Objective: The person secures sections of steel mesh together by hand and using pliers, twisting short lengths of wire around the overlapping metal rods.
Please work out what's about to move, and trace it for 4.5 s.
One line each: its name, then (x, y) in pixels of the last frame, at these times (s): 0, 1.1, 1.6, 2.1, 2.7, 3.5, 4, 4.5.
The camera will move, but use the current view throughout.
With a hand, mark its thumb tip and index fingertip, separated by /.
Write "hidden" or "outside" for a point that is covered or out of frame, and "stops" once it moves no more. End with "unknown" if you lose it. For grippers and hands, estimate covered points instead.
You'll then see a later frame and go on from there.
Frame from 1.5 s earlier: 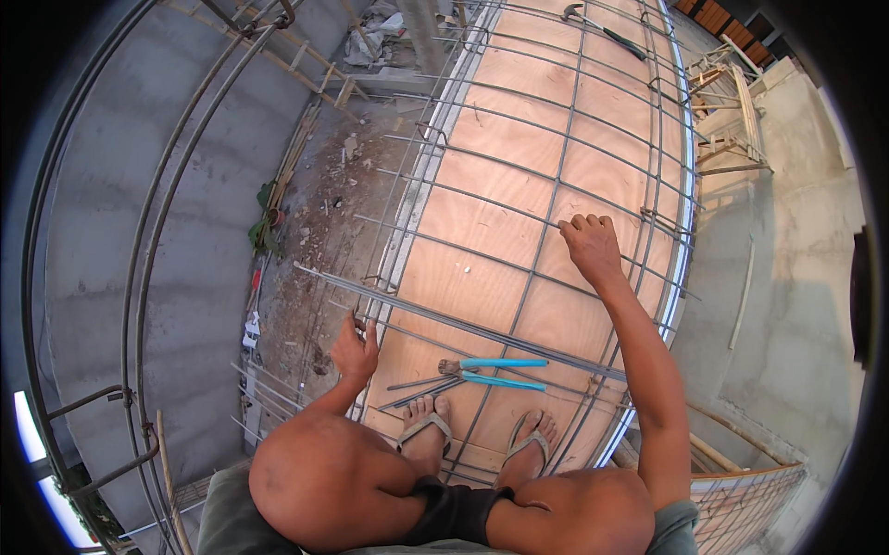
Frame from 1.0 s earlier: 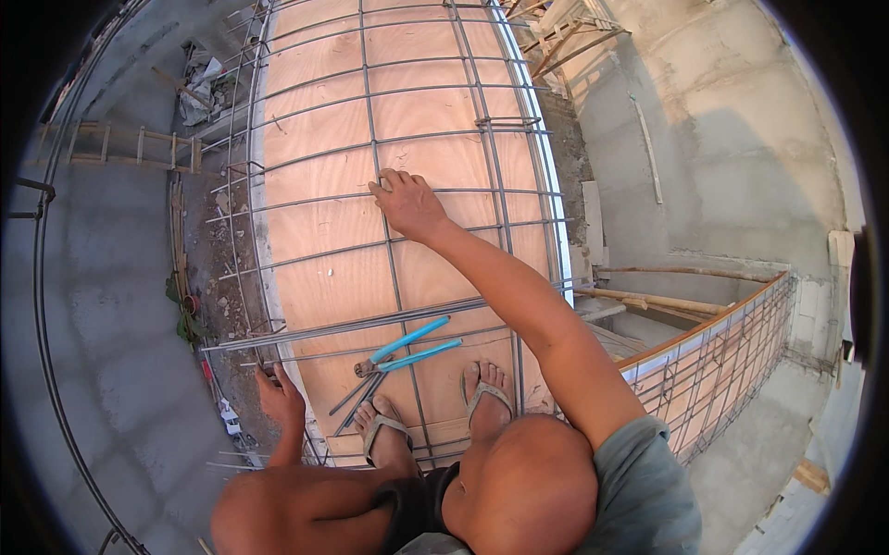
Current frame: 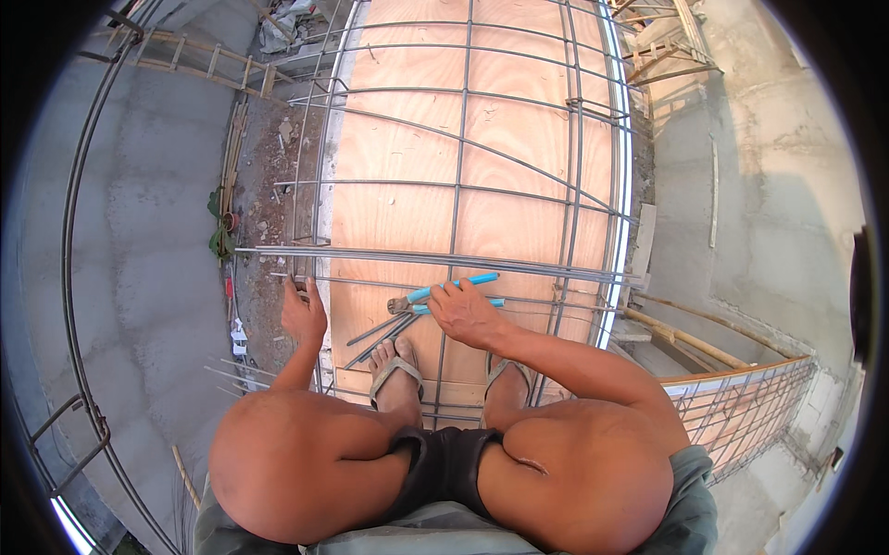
long steel rod: (460, 137) (464, 155) (477, 161) (470, 161) (471, 154) (474, 144) (476, 142) (483, 143)
left hand: (308, 281)/(289, 276) (531, 186)/(537, 161) (556, 185)/(553, 181) (558, 172)/(553, 167) (555, 161)/(552, 154) (556, 156)/(554, 148) stops
right hand: (440, 311)/(439, 307) (615, 226)/(619, 214) (629, 195)/(626, 194) (626, 174)/(621, 176) (625, 168)/(621, 167) (626, 166)/(622, 166) (646, 166)/(632, 169) (640, 167)/(632, 171)

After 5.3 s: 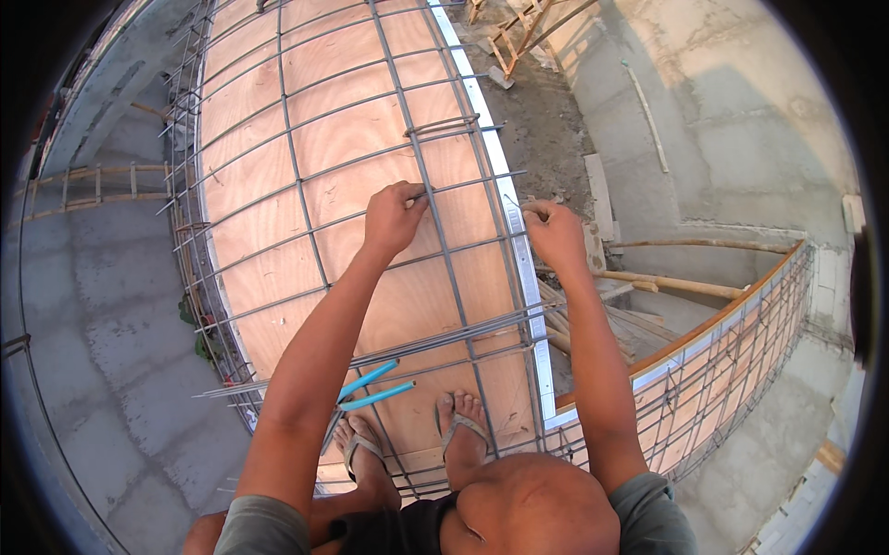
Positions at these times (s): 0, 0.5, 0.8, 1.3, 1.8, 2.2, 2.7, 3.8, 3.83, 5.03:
thin tie wire: (525, 208) (506, 194) (503, 190) (503, 190) (497, 186) (489, 179) (501, 180) (676, 114) (677, 117) (652, 155)
left hand: (424, 198)/(425, 190) (427, 199)/(427, 192) (428, 198)/(426, 192) (427, 199)/(426, 193) (472, 170)/(467, 154) (485, 172)/(481, 166) (496, 187)/(494, 177) (493, 172)/(486, 171) (493, 172)/(486, 171) (507, 171)/(499, 167)
right hand: (530, 214)/(527, 207) (499, 187)/(494, 183) (499, 180)/(495, 187) (495, 179)/(495, 187) (490, 176)/(493, 185) (492, 182)/(492, 189) (512, 179)/(520, 178) (508, 175)/(500, 165) (507, 176)/(501, 167) (483, 205)/(478, 196)

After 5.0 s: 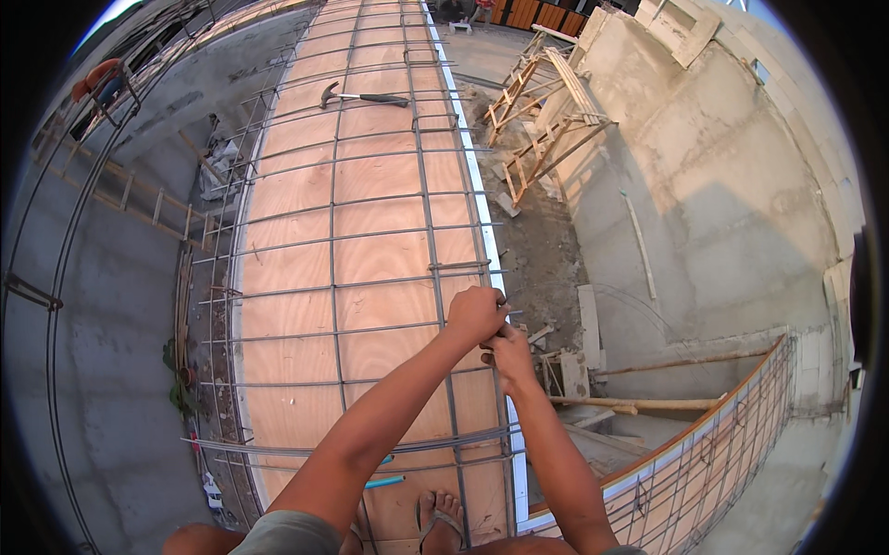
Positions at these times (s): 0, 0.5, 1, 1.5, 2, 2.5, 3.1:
blue-handled pliers: (378, 476) (378, 476) (378, 476) (378, 476) (348, 486) (535, 364) (545, 328)
thin tie wire: (625, 294) (669, 309) (588, 369) hidden hidden hidden hidden
left hand: (504, 309)/(498, 304) (492, 316)/(489, 314) (496, 315)/(491, 307) (339, 316)/(345, 303) (314, 349)/(323, 315) (314, 344)/(311, 322) (312, 343)/(315, 326)
right hand: (481, 336)/(478, 328) (495, 357)/(504, 335) (497, 404)/(502, 381) (389, 493)/(381, 483) (366, 484)/(360, 479) (558, 385)/(556, 374) (567, 338)/(560, 333)

